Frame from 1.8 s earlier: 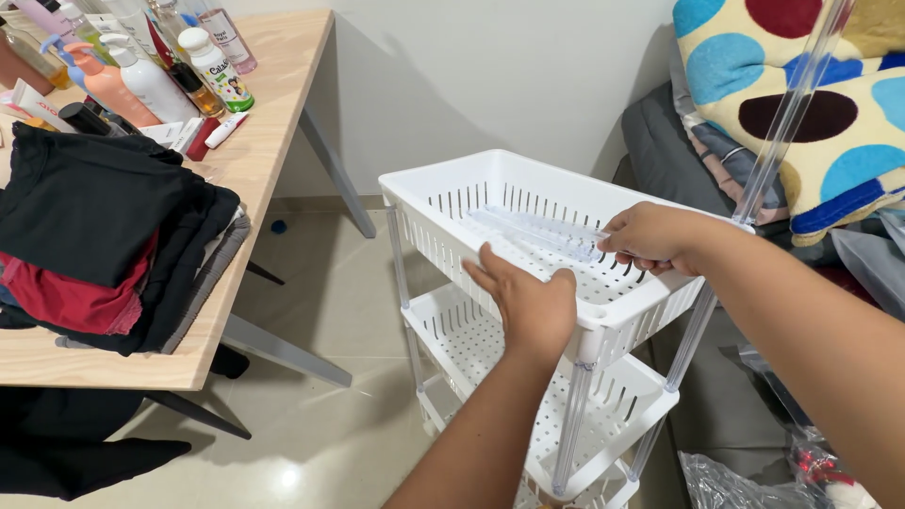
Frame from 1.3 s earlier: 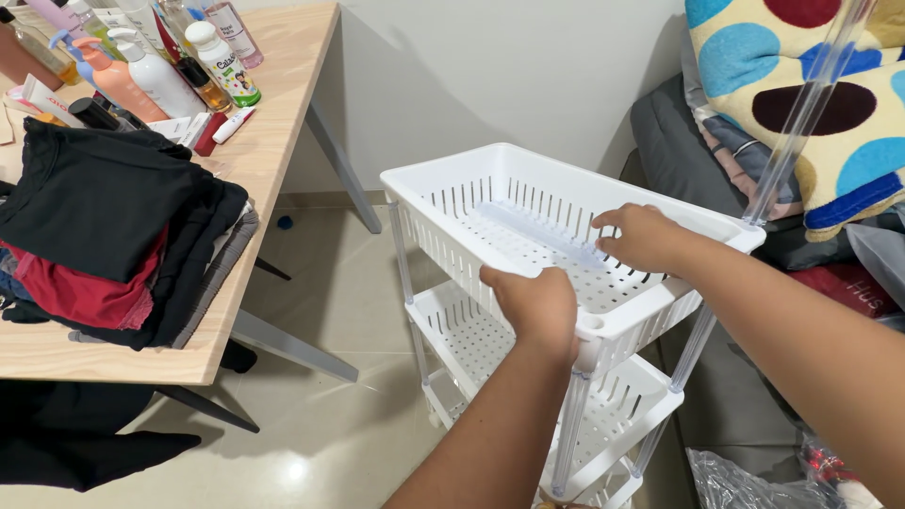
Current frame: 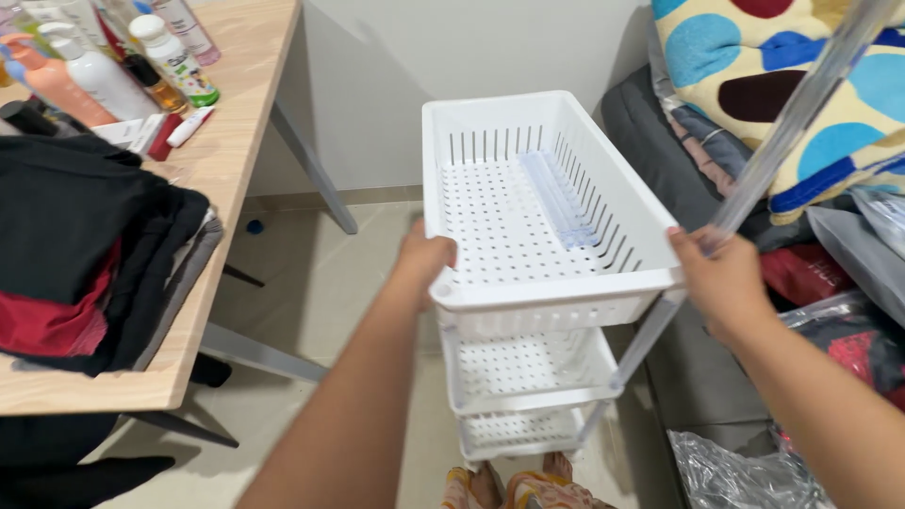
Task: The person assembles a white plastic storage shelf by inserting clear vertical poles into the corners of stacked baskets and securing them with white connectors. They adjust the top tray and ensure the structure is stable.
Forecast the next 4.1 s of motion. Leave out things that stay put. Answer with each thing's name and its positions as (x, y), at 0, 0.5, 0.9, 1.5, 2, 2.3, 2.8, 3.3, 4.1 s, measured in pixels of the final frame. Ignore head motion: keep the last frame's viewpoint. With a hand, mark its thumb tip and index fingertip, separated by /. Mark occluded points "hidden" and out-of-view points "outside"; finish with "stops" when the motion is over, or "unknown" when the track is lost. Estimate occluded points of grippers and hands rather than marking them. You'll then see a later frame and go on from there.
white tiered basket shelf: (534, 269) (502, 250) (477, 257) (479, 258) (478, 249) (478, 240) (482, 241) (480, 241) (477, 250)
clear plastic pole: (799, 113) (714, 133) (654, 127) (660, 130) (666, 120) (682, 106) (662, 124) (680, 105) (695, 102)
left hand: (448, 254)/(449, 223) (507, 235)/(469, 188) (565, 308)/(529, 289) (548, 290)/(533, 277) (558, 282)/(538, 247) (565, 276)/(548, 256) (575, 266)/(550, 257) (581, 255)/(561, 244) (586, 261)/(569, 243)
right hand: (673, 230)/(673, 251) (594, 254)/(593, 256) (556, 258)/(550, 258) (566, 182)/(571, 215) (565, 180)/(586, 213) (565, 191)/(599, 216) (576, 182)/(582, 195) (585, 158)/(591, 185) (590, 259)/(576, 243)

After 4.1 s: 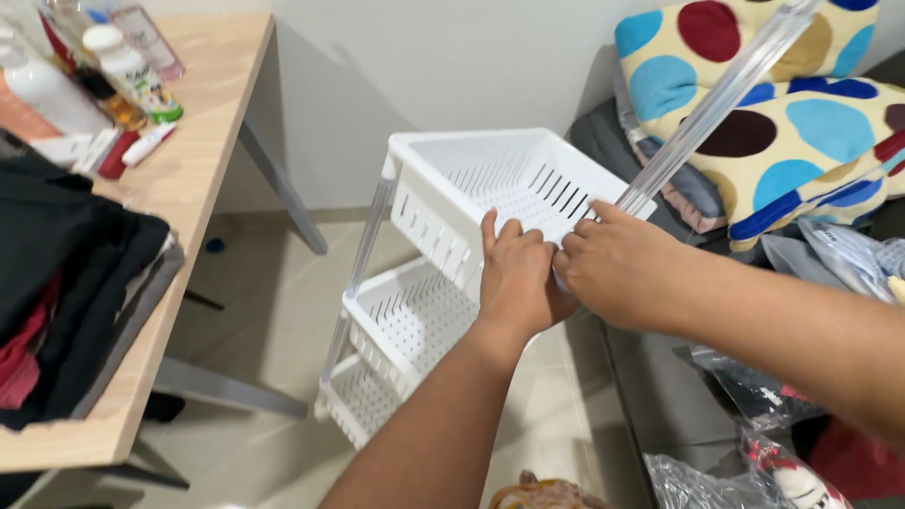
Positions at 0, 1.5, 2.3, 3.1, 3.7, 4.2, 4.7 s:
white tiered basket shelf: (467, 269) (492, 283) (499, 280) (469, 266) (471, 252) stops
clear plastic pole: (693, 134) (698, 127) (747, 170) (674, 127) (667, 136) (658, 148) (661, 147)
left hand: (576, 283)/(559, 264) (520, 318)/(478, 300) (545, 311)/(496, 295) (575, 292)/(494, 218) (588, 305)/(541, 294) (589, 300)/(545, 291) (585, 288)/(558, 286)
right hand: (582, 282)/(568, 265) (576, 299)/(586, 262) (653, 233)/(705, 170) (580, 194)/(583, 209) (583, 191)/(594, 224) (577, 205)/(597, 230) (579, 208)/(593, 231)

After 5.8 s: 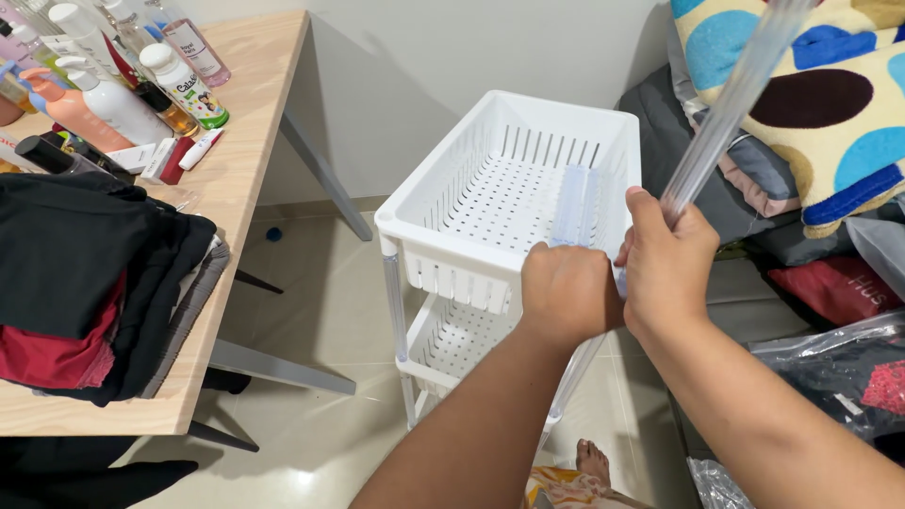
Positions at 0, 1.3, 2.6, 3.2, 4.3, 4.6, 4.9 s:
white tiered basket shelf: (503, 266) (516, 283) (534, 278) (534, 277) (528, 259) (507, 239) (493, 199)
clear plastic pole: (710, 139) (699, 107) (704, 91) (691, 89) (677, 44) (654, 27) outside
left hand: (624, 288)/(599, 292) (662, 277)/(617, 285) (673, 263)/(640, 276) (672, 260)/(630, 272) (659, 253)/(614, 266) (656, 214)/(606, 236) (630, 179)/(600, 201)
right hand: (633, 191)/(640, 220) (625, 194)/(644, 217) (631, 196)/(656, 215) (627, 172)/(658, 202) (615, 166)/(658, 177) (596, 145)/(642, 153) (599, 92)/(614, 123)

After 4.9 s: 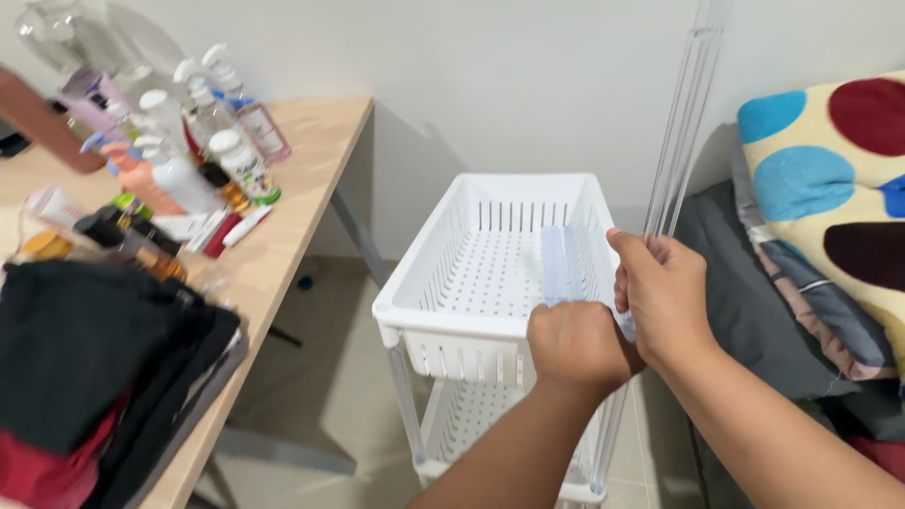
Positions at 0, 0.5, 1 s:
white tiered basket shelf: (498, 325) (509, 285) (518, 280)
clear plastic pole: (674, 158) (698, 134) (666, 101)
left hand: (642, 326)/(609, 342) (661, 304)/(613, 302) (647, 295)/(603, 301)
right hand: (614, 238)/(628, 271) (634, 196)/(651, 234) (611, 190)/(642, 208)

